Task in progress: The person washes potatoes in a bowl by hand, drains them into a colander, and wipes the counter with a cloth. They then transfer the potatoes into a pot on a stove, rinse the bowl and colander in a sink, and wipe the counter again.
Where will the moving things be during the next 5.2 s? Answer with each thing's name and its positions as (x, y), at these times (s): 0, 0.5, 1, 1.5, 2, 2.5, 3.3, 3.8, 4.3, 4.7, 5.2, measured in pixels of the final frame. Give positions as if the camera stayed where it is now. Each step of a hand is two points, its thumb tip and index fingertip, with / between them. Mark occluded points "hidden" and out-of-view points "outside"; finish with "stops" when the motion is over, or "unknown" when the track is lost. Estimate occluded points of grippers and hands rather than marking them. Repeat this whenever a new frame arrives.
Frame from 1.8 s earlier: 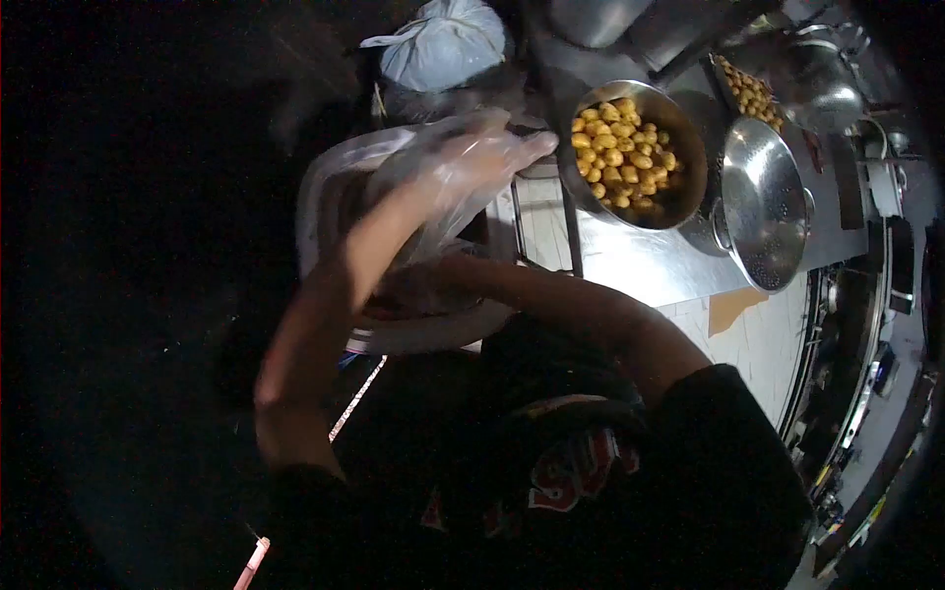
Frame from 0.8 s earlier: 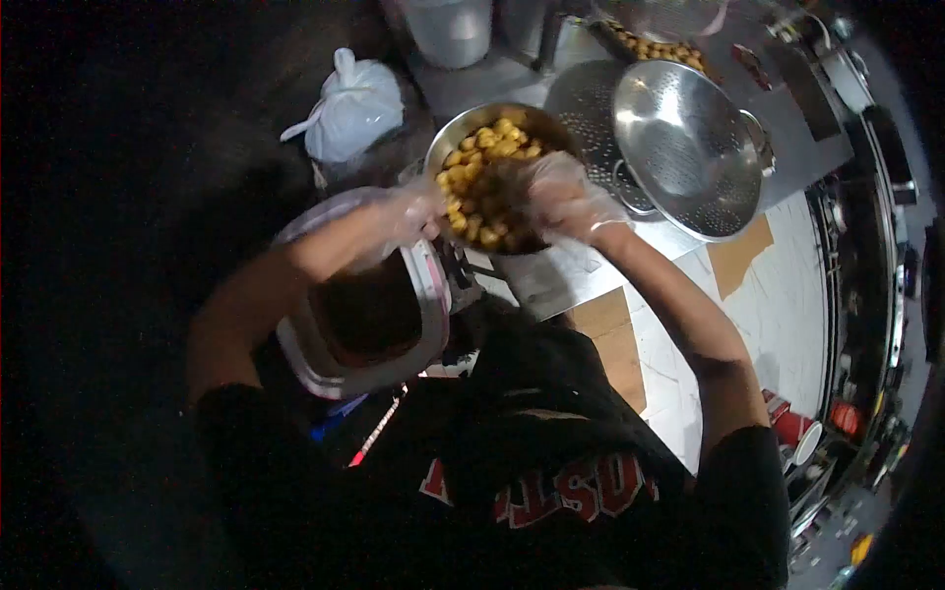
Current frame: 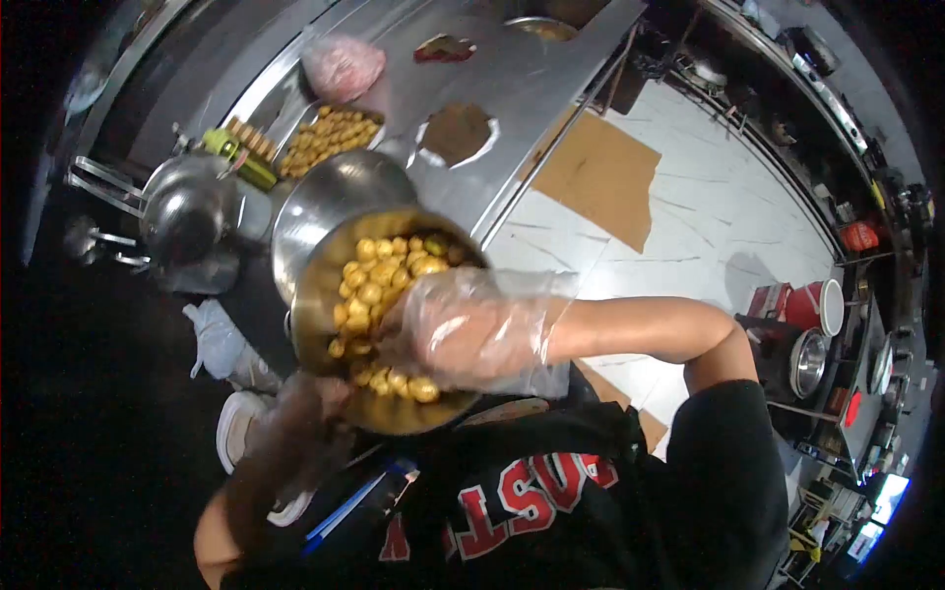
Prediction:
steel mixing bowl: (390, 319) (575, 35) outside (554, 18) (549, 1) outside outside stops
left hand: (323, 405)/(332, 403) (531, 62)/(525, 58) outside outside outside outside outside outside outside outside outside
right hand: (418, 353)/(405, 339) (593, 68)/(592, 72) outside outside/(552, 0) outside outside (585, 14)/(581, 16) outside outside stops

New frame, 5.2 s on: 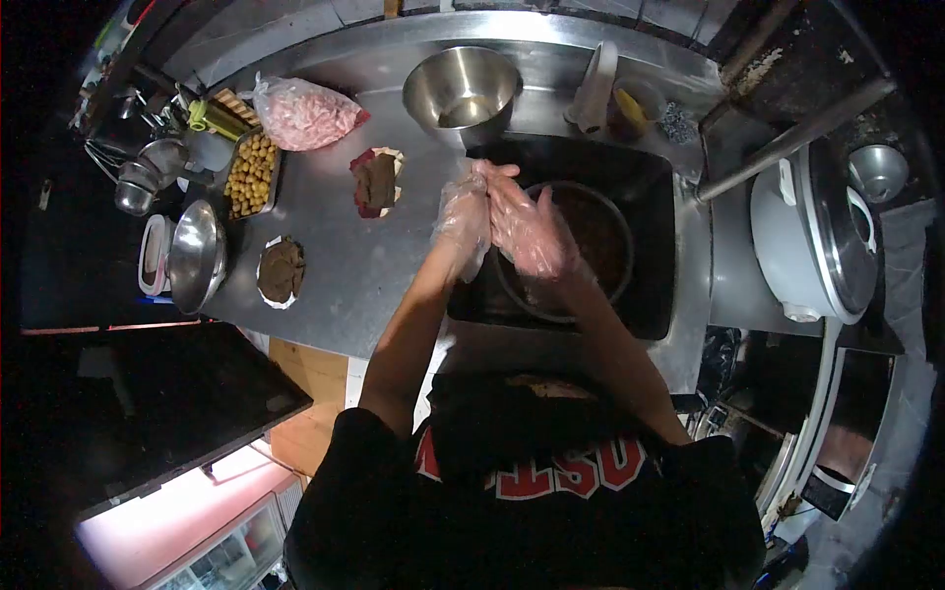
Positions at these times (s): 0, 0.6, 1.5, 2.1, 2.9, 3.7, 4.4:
left hand: (482, 159)/(497, 168) (518, 135)/(524, 154) (544, 211)/(544, 191) (539, 223)/(543, 207) (530, 269)/(546, 242) (549, 284)/(556, 278) (513, 224)/(523, 217)
right hand: (550, 192)/(492, 181) (547, 198)/(561, 168) (551, 230)/(551, 210) (556, 223)/(554, 211) (573, 220)/(577, 221) (537, 294)/(537, 278) (647, 296)/(645, 285)

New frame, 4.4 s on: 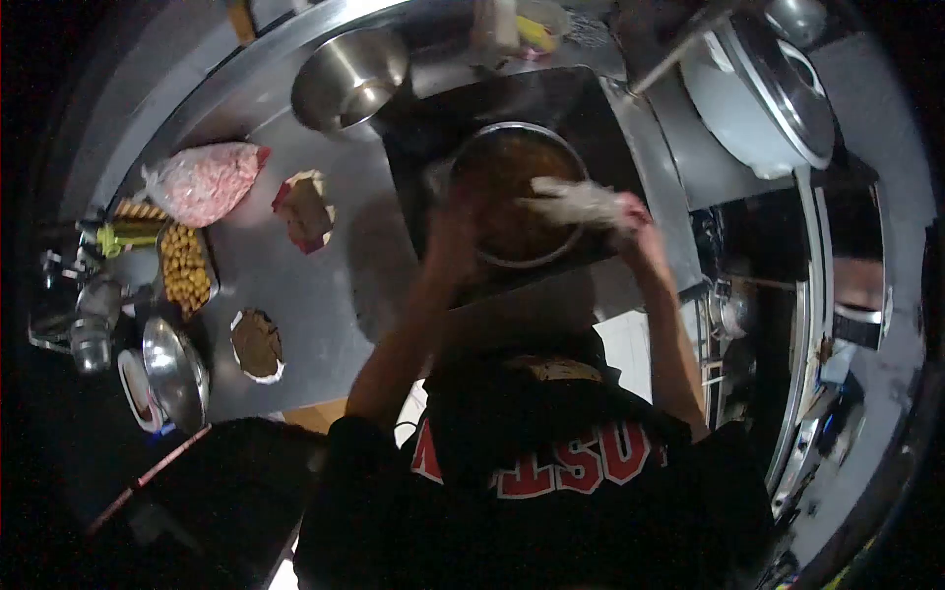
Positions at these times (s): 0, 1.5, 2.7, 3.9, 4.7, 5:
steel mixing bowl: (351, 84) (490, 155) (499, 172) (511, 146) (509, 149) (504, 164)
left hand: (466, 192)/(472, 180) (478, 175)/(430, 177) (533, 171)/(469, 152) (493, 161)/(454, 132) (470, 158)/(467, 166) (504, 170)/(495, 151)
right hand: (628, 208)/(621, 197) (493, 73)/(495, 61) (500, 127)/(494, 137) (481, 179)/(476, 178) (560, 185)/(539, 179) (528, 144)/(518, 139)

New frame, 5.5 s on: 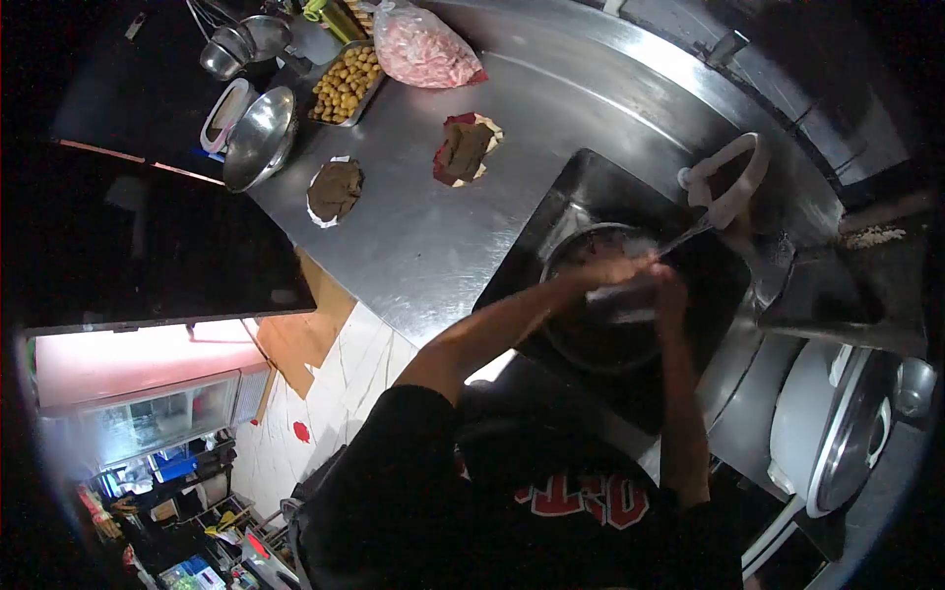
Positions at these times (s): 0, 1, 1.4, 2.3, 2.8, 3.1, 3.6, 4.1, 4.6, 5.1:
steel mixing bowl: (617, 280) (634, 277) (637, 315) (663, 379) (695, 372) (705, 376) (635, 352) (455, 270) (324, 168) (337, 167)
red and brown cloth: (465, 149) (465, 149) (465, 149) (465, 149) (465, 149) (465, 149) (465, 149) (465, 149) (466, 131) (525, 66)
left hand: (636, 261)/(620, 245) (607, 263)/(599, 228) (663, 198)/(655, 189) (716, 189)/(708, 194) (569, 252)/(582, 237) (459, 298)/(464, 277) (333, 191)/(326, 172) (323, 220)/(323, 170) (287, 227)/(284, 213) (300, 218)/(298, 200)
right hand: (652, 270)/(654, 264) (598, 300)/(596, 284) (680, 326)/(675, 320) (713, 392)/(699, 379) (694, 414)/(683, 400) (686, 417)/(677, 403) (608, 401)/(607, 386) (483, 232)/(481, 238) (430, 153)/(434, 153) (462, 82)/(479, 71)

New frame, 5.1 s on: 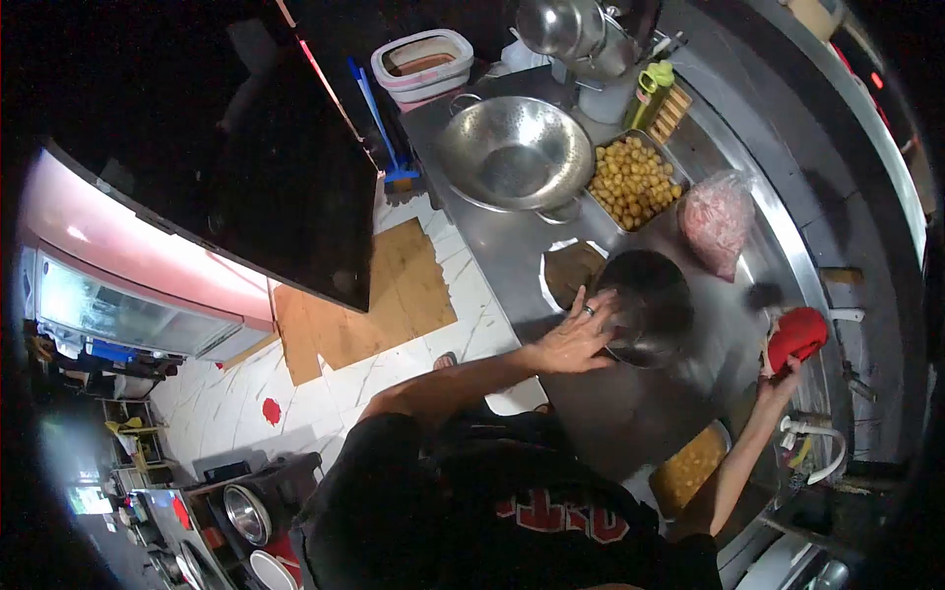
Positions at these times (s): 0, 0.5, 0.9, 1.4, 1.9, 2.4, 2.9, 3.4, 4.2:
red and brown cloth: (794, 341) (519, 85) (456, 43) (460, 66) (445, 68) (431, 34) (371, 65) (417, 93) (462, 74)
left hand: (607, 352)/(614, 331) (345, 242)/(345, 226) (291, 202)/(290, 195) (326, 155)/(325, 150) (378, 74)/(373, 70) (381, 75)/(378, 69) (368, 82)/(373, 82) (370, 74)/(373, 68) (434, 79)/(444, 75)
right hand: (787, 351)/(787, 337) (505, 76)/(515, 74) (446, 38)/(451, 36) (455, 67)/(459, 66) (435, 72)/(446, 61) (424, 40)/(429, 29) (378, 70)/(380, 65) (406, 116)/(420, 102) (455, 94)/(474, 88)

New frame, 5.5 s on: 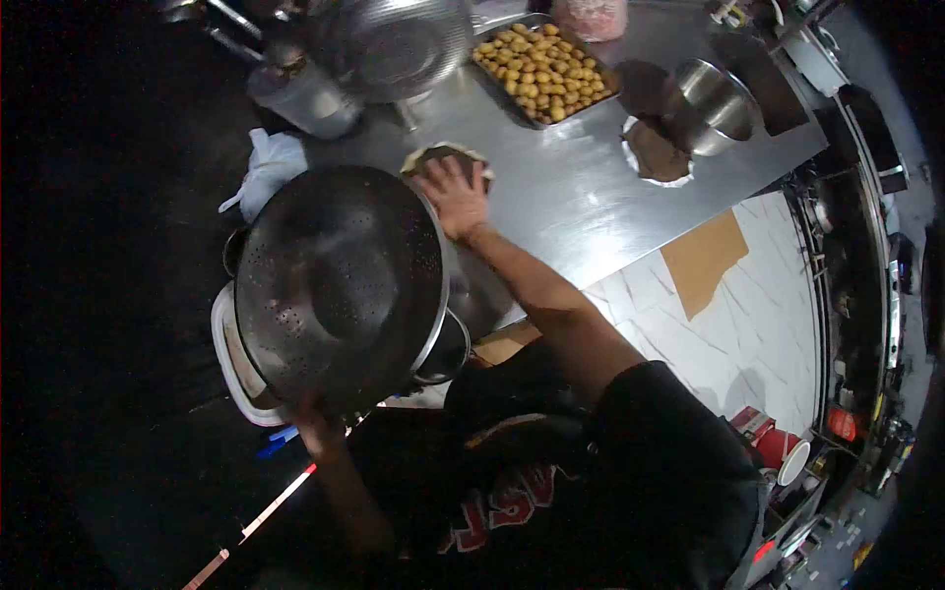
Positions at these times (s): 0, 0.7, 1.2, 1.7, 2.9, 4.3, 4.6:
red and brown cloth: (447, 170) (672, 185) (644, 198) (644, 198) (644, 198) hidden hidden
large steel colander: (341, 288) (510, 226) (432, 268) (251, 404) (274, 499) (265, 532) (263, 531)
rectangular steel tray of potatoes: (543, 69) (543, 69) (540, 69) (488, 175) (410, 225) (248, 359) (254, 353)
left hand: (322, 399)/(320, 384) (446, 320)/(439, 311) (381, 374)/(376, 364) (295, 505)/(286, 499) (342, 573)/(331, 562) outside/(331, 582) (336, 588)/(329, 577)
right hand: (428, 207)/(422, 178) (645, 209)/(646, 183) (558, 121)/(560, 110) (556, 190)/(548, 190) (462, 210)/(455, 203) (276, 342)/(266, 335) (276, 325)/(275, 322)

